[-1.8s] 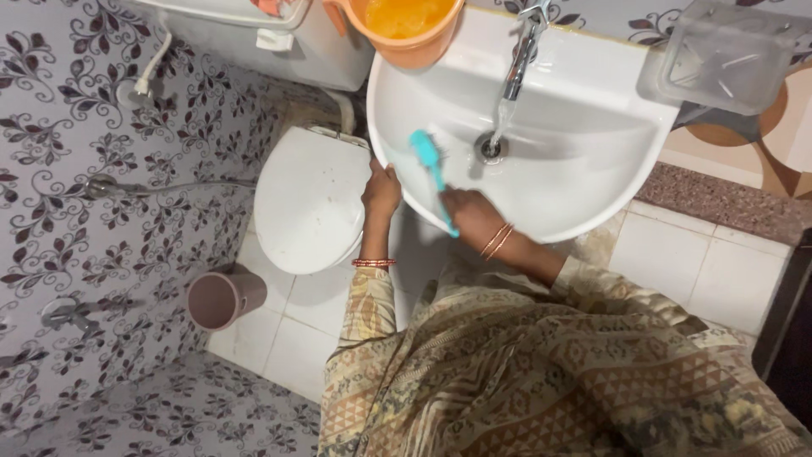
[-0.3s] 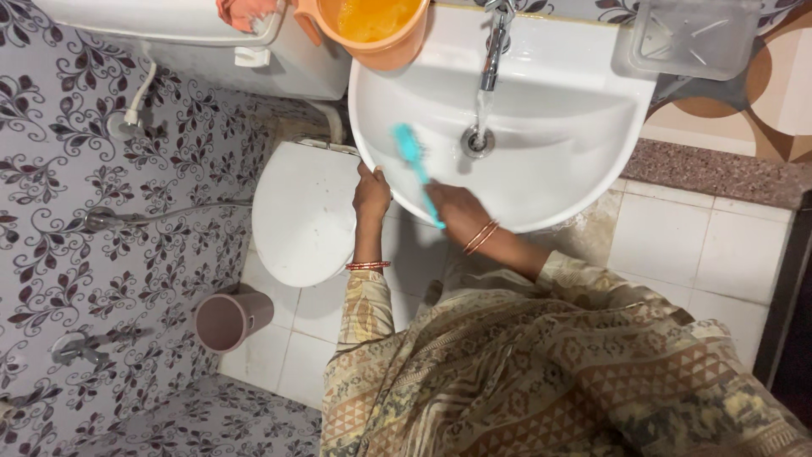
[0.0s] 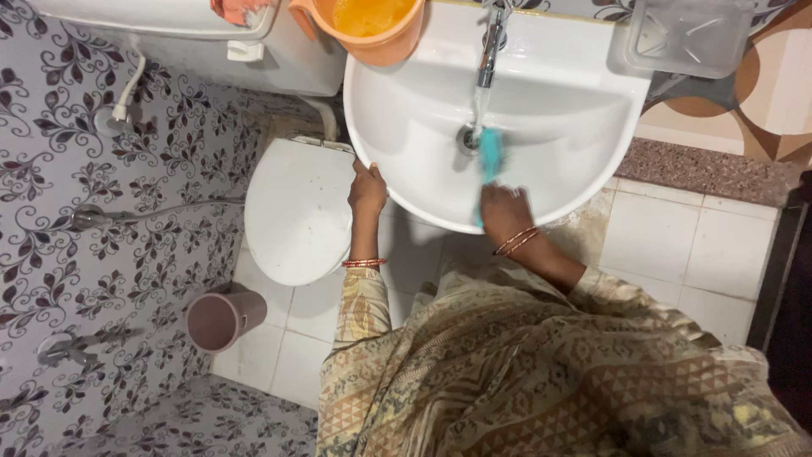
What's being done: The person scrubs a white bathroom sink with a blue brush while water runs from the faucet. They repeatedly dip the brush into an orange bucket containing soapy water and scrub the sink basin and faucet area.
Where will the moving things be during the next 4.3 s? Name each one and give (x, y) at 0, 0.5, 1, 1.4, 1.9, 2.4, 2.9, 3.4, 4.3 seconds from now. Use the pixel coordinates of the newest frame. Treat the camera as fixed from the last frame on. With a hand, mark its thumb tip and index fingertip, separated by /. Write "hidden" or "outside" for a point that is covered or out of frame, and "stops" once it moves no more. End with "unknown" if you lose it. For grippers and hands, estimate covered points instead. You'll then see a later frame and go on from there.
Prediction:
turquoise scrub brush: (488, 173) (519, 161) (476, 172) (528, 185) (518, 156) (528, 193) (568, 218) (537, 150) (473, 179)
left hand: (374, 168)/(362, 165) (373, 169)/(362, 164) (375, 171)/(357, 163) (438, 215)/(404, 208) (440, 225)/(406, 212) (445, 222)/(408, 213) (446, 221)/(409, 213) (445, 221)/(409, 212) (437, 218)/(390, 213)
right hand: (486, 213)/(482, 198) (496, 202)/(500, 184) (496, 211)/(486, 194) (562, 218)/(538, 196) (551, 197)/(527, 170) (586, 223)/(540, 201) (640, 225)/(583, 208) (565, 199)/(541, 174) (505, 195)/(485, 177)

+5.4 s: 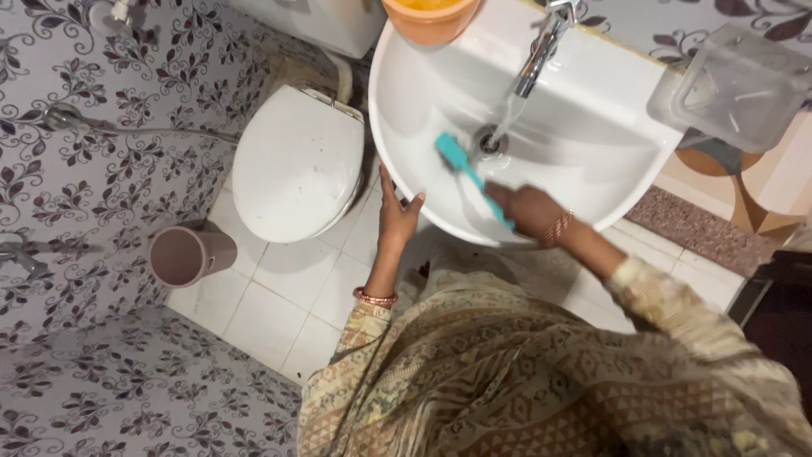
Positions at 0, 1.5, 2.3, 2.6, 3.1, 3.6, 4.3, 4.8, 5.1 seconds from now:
turquoise scrub brush: (473, 178) (414, 129) (447, 191) (451, 212) (479, 208) (560, 190) (485, 161) (465, 171) (477, 156)
left hand: (421, 193)/(377, 159) (394, 174)/(366, 141) (393, 172)/(362, 136) (396, 167)/(365, 131) (393, 169)/(363, 133) (407, 198)/(369, 175) (409, 209)/(369, 182) (416, 213)/(371, 183) (465, 202)/(473, 161)
right hand: (510, 198)/(489, 176) (450, 187)/(436, 147) (459, 228)/(451, 202) (476, 249)/(463, 224) (496, 241)/(491, 227) (550, 242)/(548, 228) (487, 206)/(475, 184) (473, 211)/(468, 186) (466, 185)/(482, 157)

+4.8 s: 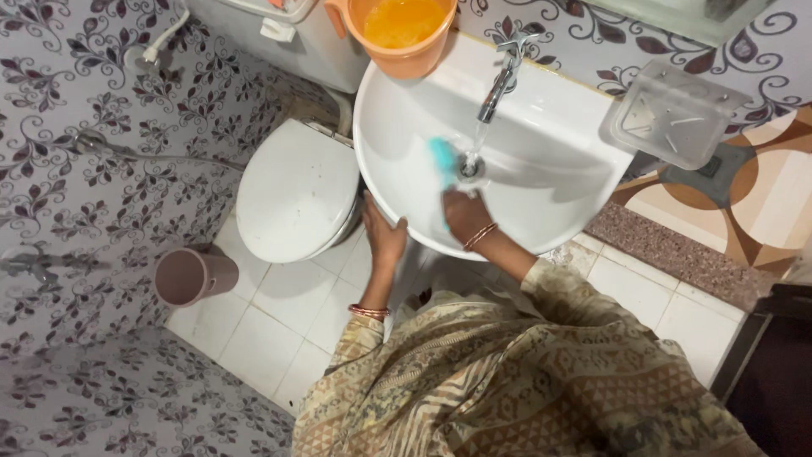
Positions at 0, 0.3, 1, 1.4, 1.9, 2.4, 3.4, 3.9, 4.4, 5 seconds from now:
turquoise scrub brush: (448, 183) (457, 168) (460, 162) (485, 182) (485, 181) (502, 188) (507, 194) (504, 173) (505, 178) (491, 170)
left hand: (404, 221)/(363, 193) (445, 208)/(451, 171) (458, 181)/(453, 165) (482, 198)/(473, 188) (484, 199)/(481, 186) (497, 214)/(498, 201) (503, 217)/(500, 203) (508, 198)/(506, 187) (512, 198)/(508, 190) (464, 164)/(468, 169)
right hand: (456, 219)/(450, 196) (448, 195)/(463, 170) (534, 206)/(537, 189) (554, 199)/(552, 188) (564, 202)/(560, 191) (566, 206)/(562, 198) (572, 209)/(568, 202) stops

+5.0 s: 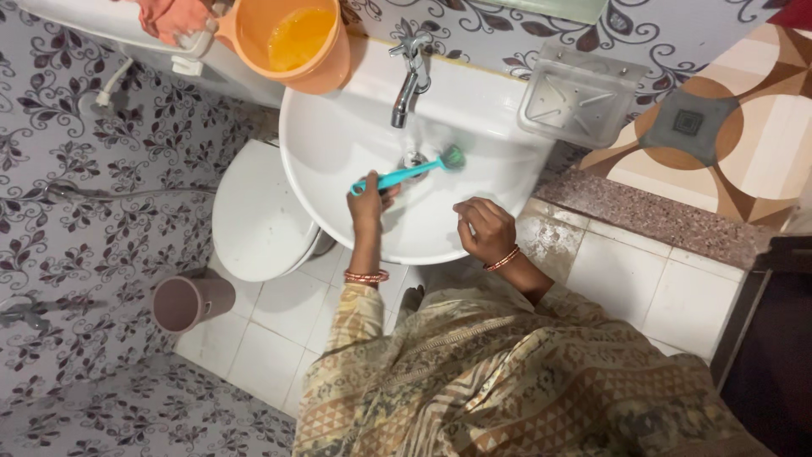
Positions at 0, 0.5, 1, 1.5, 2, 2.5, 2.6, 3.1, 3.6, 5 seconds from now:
turquoise scrub brush: (406, 174) (421, 193) (350, 149) (362, 163) (371, 165) (410, 194) (406, 196) (394, 189) (364, 203) (360, 205)
left hand: (375, 172)/(383, 176) (428, 210)/(422, 198) (369, 187)/(368, 171) (378, 200)/(382, 185) (381, 199)/(388, 183) (402, 215)/(404, 193) (402, 221)/(402, 193) (312, 189)/(292, 176) (313, 188)/(297, 177) (317, 189)/(299, 177)
right hand: (467, 215)/(460, 209) (466, 217)/(460, 209) (467, 217)/(461, 210) (469, 216)/(463, 212) (467, 212)/(461, 211) (428, 238)/(417, 200) (418, 239)/(404, 211) (408, 236)/(394, 211) (396, 233)/(375, 211) (390, 219)/(371, 208)

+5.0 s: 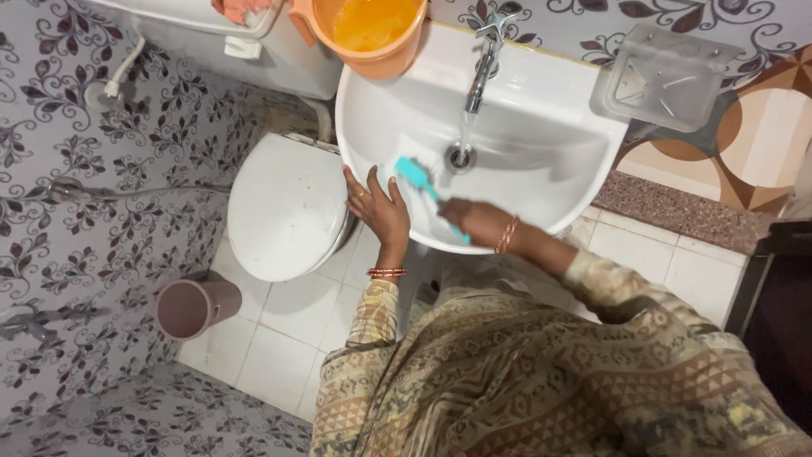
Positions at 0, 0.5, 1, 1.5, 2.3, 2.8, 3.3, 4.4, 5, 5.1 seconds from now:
turquoise scrub brush: (433, 194) (459, 165) (426, 209) (435, 210) (424, 193) (505, 186) (510, 190) (410, 174) (456, 169) (504, 179)
left hand: (392, 178)/(373, 166) (389, 179)/(373, 168) (385, 176)/(370, 165) (386, 176)/(372, 164) (403, 369)/(420, 337) (461, 369)/(490, 350) (503, 403)/(538, 390) (379, 186)/(345, 180) (366, 167)/(351, 157) (367, 166)/(351, 155)
right hand: (466, 208)/(445, 197) (466, 212)/(449, 198) (474, 247)/(445, 221) (481, 241)/(452, 218) (464, 227)/(440, 200) (520, 220)/(506, 199) (522, 229)/(506, 204) (431, 214)/(418, 196) (450, 208)/(449, 201) (477, 222)/(480, 213)

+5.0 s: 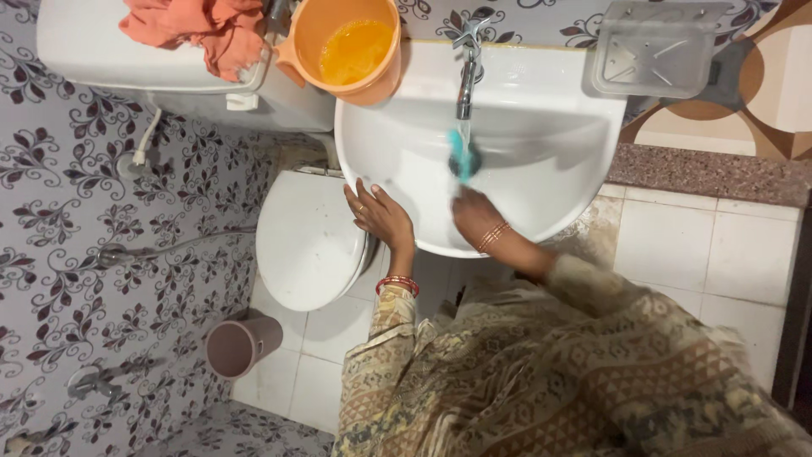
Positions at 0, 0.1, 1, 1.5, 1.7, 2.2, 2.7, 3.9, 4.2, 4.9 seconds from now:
turquoise scrub brush: (463, 174) (513, 177) (506, 189) (506, 219) (455, 216) (478, 196) (487, 186) (530, 226) (495, 190) (502, 179)
left hand: (374, 188)/(359, 180) (375, 186)/(359, 179) (375, 186)/(362, 178) (427, 202)/(403, 189) (428, 202)/(406, 191) stops
right hand: (463, 214)/(461, 206) (492, 223)/(494, 214) (477, 231)/(475, 223) (496, 250)/(493, 244) (472, 242)/(458, 229) (481, 232)/(478, 223) (498, 236)/(487, 217) (569, 231)/(532, 223) (520, 206)/(493, 197) (525, 227)/(505, 206)

